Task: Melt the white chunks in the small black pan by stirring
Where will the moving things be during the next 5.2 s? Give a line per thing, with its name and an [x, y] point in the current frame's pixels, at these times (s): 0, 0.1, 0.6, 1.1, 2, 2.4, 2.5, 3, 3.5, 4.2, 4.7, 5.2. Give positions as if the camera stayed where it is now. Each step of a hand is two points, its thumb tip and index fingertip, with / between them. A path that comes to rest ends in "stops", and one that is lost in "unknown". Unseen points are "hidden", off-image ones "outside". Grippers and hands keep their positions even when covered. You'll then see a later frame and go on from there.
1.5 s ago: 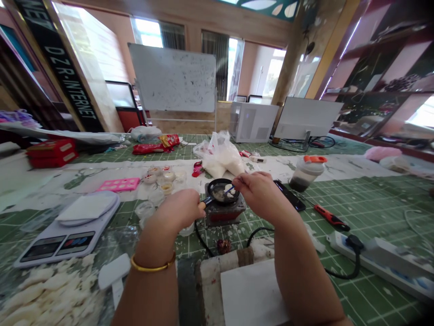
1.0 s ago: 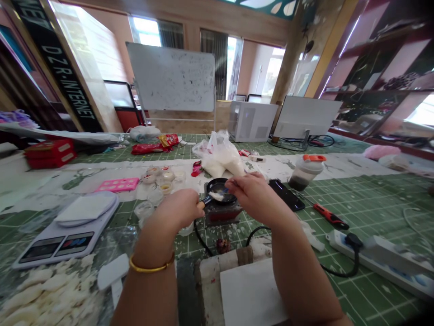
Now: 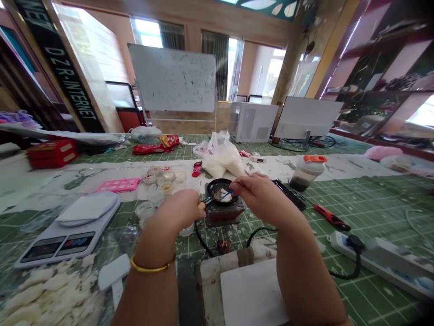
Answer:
thin blue stirring spoon: [227, 193] [224, 188] [232, 191] [222, 189] [230, 192] [234, 186] [229, 185] [233, 189] [228, 192] [234, 187] [224, 192] [233, 189]

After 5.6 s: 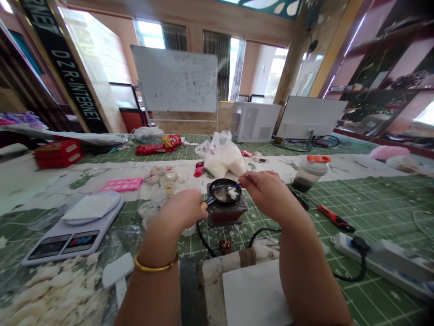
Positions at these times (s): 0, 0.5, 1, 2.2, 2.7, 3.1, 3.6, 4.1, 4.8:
thin blue stirring spoon: [236, 187] [229, 191] [231, 189] [233, 191] [223, 189] [225, 186] [233, 191] [223, 188] [227, 192]
right hand: [240, 180]/[239, 188] [237, 183]/[235, 189] [238, 182]/[236, 190] [238, 183]/[235, 190] [233, 184]/[230, 191] stops

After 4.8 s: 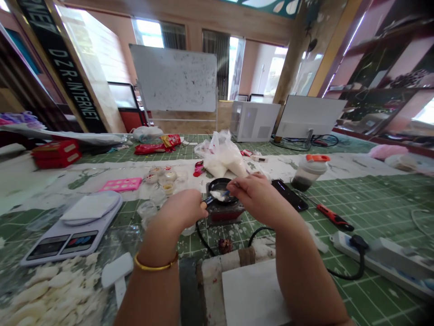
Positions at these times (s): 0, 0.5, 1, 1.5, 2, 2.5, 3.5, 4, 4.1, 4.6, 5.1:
thin blue stirring spoon: [227, 192] [231, 187] [236, 189] [236, 188] [233, 192] [229, 192] [233, 185] [234, 186] [234, 187] [238, 184] [226, 190]
right hand: [234, 185]/[232, 191] [238, 180]/[237, 188] [242, 181]/[241, 189] [244, 179]/[243, 187] [241, 182]/[239, 191] [236, 184]/[235, 191] [238, 180]/[237, 187] [240, 180]/[240, 188] [241, 179]/[240, 188] [245, 176]/[244, 184] [237, 181]/[236, 190]

